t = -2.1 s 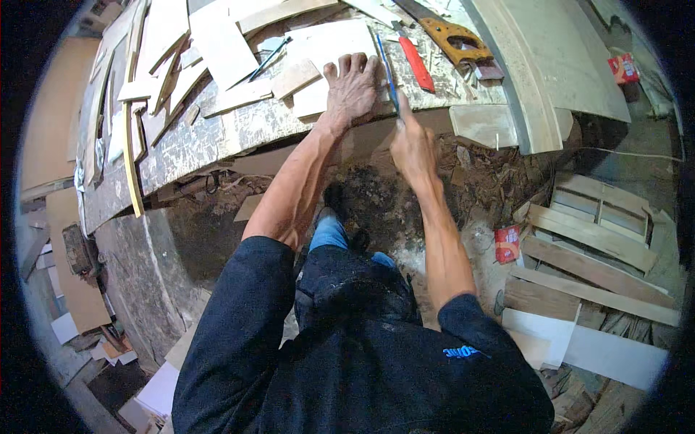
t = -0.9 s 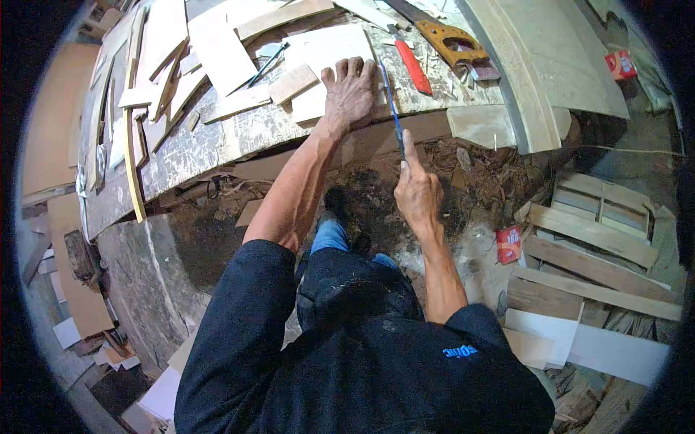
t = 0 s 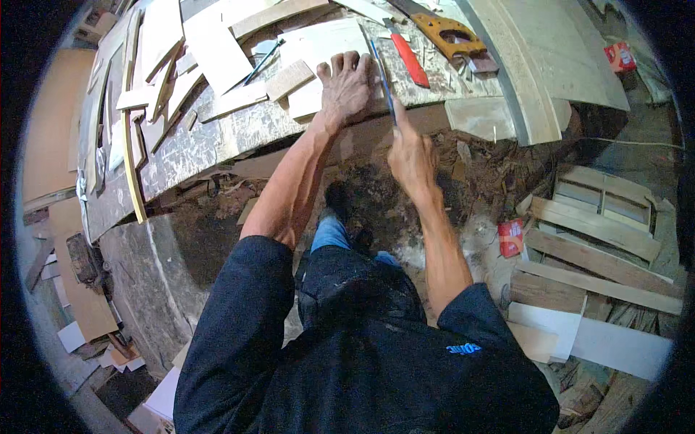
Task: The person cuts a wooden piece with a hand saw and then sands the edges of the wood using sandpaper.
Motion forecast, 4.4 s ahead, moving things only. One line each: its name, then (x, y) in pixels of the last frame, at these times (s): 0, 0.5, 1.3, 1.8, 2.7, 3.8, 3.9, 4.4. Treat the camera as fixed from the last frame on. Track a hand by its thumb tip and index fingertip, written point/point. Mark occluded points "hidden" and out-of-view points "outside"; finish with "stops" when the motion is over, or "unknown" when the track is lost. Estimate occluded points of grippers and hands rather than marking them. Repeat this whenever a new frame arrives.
small blue hand saw: (389, 98) (395, 97) (389, 90) (395, 101) (396, 112) (398, 121) (397, 99) (396, 110)
right hand: (399, 133)/(402, 99) (404, 132)/(404, 101) (399, 134)/(400, 103) (404, 135)/(406, 103) (402, 144)/(406, 110) (407, 153)/(410, 120) (406, 143)/(408, 110) (403, 141)/(406, 109)

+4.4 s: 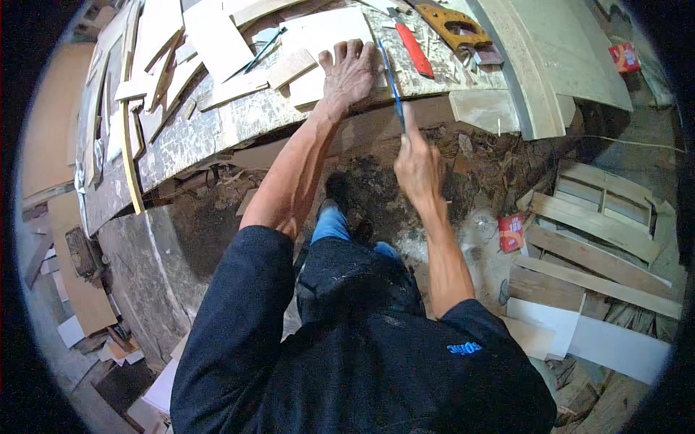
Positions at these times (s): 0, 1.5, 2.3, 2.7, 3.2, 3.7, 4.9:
small blue hand saw: (396, 100) (393, 91) (392, 96) (396, 108) (393, 83) (390, 90) (395, 104)
left hand: (379, 68)/(370, 48) (373, 79)/(370, 59) (370, 80)/(371, 59) (367, 79)/(370, 57) (376, 79)/(374, 57) (371, 78)/(370, 58) (370, 82)/(372, 56)
right hand: (403, 132)/(407, 99) (401, 136)/(403, 104) (404, 140)/(406, 104) (408, 148)/(408, 111) (404, 130)/(407, 96) (404, 136)/(404, 96) (400, 134)/(403, 100)

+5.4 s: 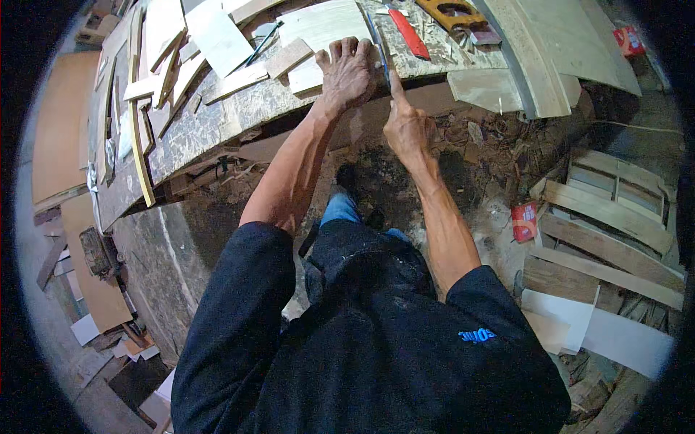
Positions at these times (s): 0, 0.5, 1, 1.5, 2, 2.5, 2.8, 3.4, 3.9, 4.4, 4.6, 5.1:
small blue hand saw: (384, 65) (390, 96) (393, 93) (387, 64) (383, 62) (390, 94) (386, 69) (386, 63) (390, 85) (385, 70) stops
left hand: (367, 67)/(365, 46) (373, 64)/(366, 44) (370, 65)/(366, 44) (373, 64)/(369, 44) (372, 68)/(365, 43) (367, 71)/(366, 43) (371, 70)/(369, 47) (371, 67)/(369, 47) (374, 70)/(368, 48) (377, 66)/(365, 45) (375, 63)/(364, 43) (372, 49)/(359, 45)
right hand: (393, 110)/(397, 76) (398, 128)/(401, 95) (399, 129)/(404, 94) (399, 113)/(400, 77) (393, 105)/(396, 72) (402, 128)/(404, 93) (397, 117)/(400, 82) (399, 116)/(402, 82) (403, 130)/(405, 96) (394, 114)/(398, 79) stops

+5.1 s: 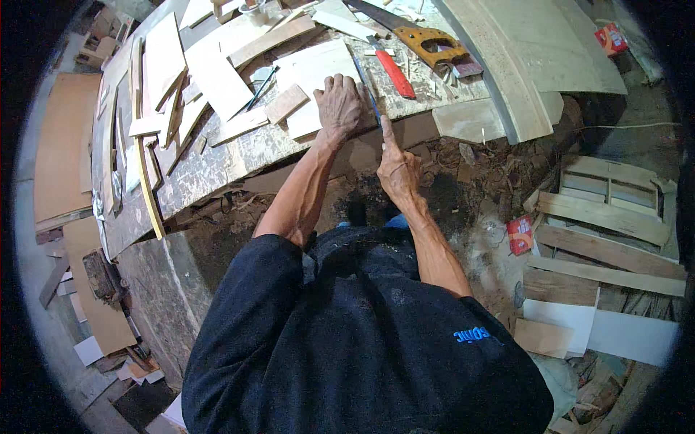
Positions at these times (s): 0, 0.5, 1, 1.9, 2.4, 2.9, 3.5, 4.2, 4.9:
small blue hand saw: (375, 106) (383, 125) (380, 127) (376, 104) (383, 133) (378, 107) (377, 105) (385, 127) (389, 144)
right hand: (386, 152)/(389, 118) (395, 166)/(398, 132) (389, 169)/(393, 132) (389, 152)/(389, 119) (391, 166)/(393, 135) (389, 154)/(390, 122) (390, 153)/(390, 122) (396, 166)/(398, 136) (396, 174)/(398, 142)

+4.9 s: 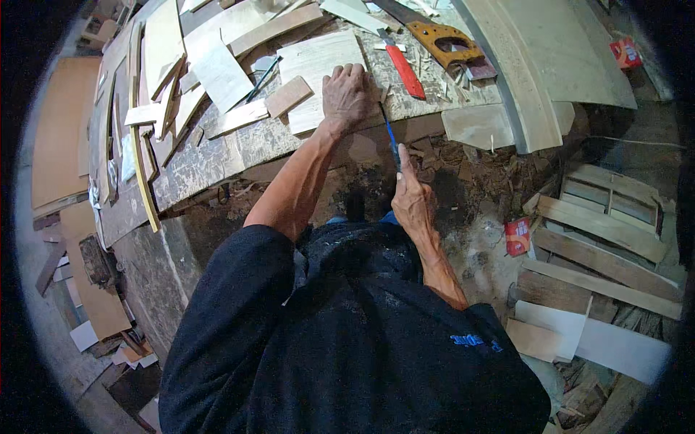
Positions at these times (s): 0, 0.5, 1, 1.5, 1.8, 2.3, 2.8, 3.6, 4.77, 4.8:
small blue hand saw: (394, 146) (392, 92) (357, 64) (314, 24) stops
small brown rectangular wood piece: (371, 89) (348, 71) (342, 68) (350, 71) (357, 76) (369, 99) (351, 82) (416, 82) (339, 56) (340, 57)
left hand: (369, 81)/(361, 77) (344, 72)/(340, 73) (334, 85)/(329, 73) (350, 80)/(339, 72) (369, 75)/(354, 68) (360, 76)/(369, 67) (276, 88)/(268, 83) (336, 67)/(327, 56) (315, 37)/(320, 41) (315, 37)/(319, 44)
right hand: (400, 176)/(404, 144) (395, 110)/(400, 94) (369, 89)/(376, 68) (365, 80)/(360, 73) (373, 90)/(371, 80) (369, 91)/(356, 100) (363, 67)/(338, 88) (425, 71)/(406, 86) (352, 33)/(325, 55) (351, 35)/(325, 58)

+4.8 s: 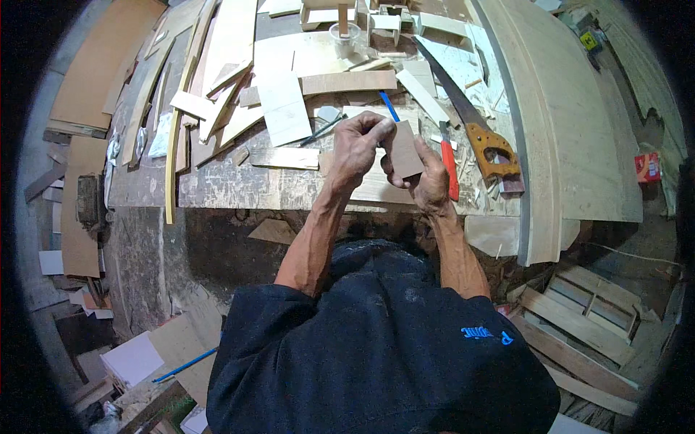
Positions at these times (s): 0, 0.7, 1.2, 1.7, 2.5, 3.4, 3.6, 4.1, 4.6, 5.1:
small brown rectangular wood piece: (405, 151) (402, 157) (406, 157) (416, 155) (404, 159) (420, 158) (421, 164) (432, 172) (430, 173) (426, 179)
white rectangular plywood panel: (286, 111) (286, 111) (286, 111) (286, 111) (282, 99) (365, 143) (353, 150) stops
long brown wooden slat: (331, 82) (331, 82) (331, 82) (331, 82) (331, 82) (331, 82) (317, 85) (307, 81) (304, 83) (316, 86)
left hand: (390, 123)/(391, 129) (367, 116)/(370, 134) (391, 136)/(388, 139) (383, 125)/(373, 138) (322, 117)/(295, 110) (360, 168)/(356, 122) (342, 119)/(331, 85) (306, 93)/(306, 70) (307, 96)/(302, 75) (318, 99)/(316, 74)
right hand: (422, 134)/(391, 145) (422, 143)/(392, 159) (421, 143)/(395, 160) (433, 140)/(406, 157) (418, 145)/(392, 162) (438, 149)/(411, 156) (441, 153)/(414, 160) (448, 162)/(421, 168) (448, 163)/(419, 173) (444, 170)/(418, 183)

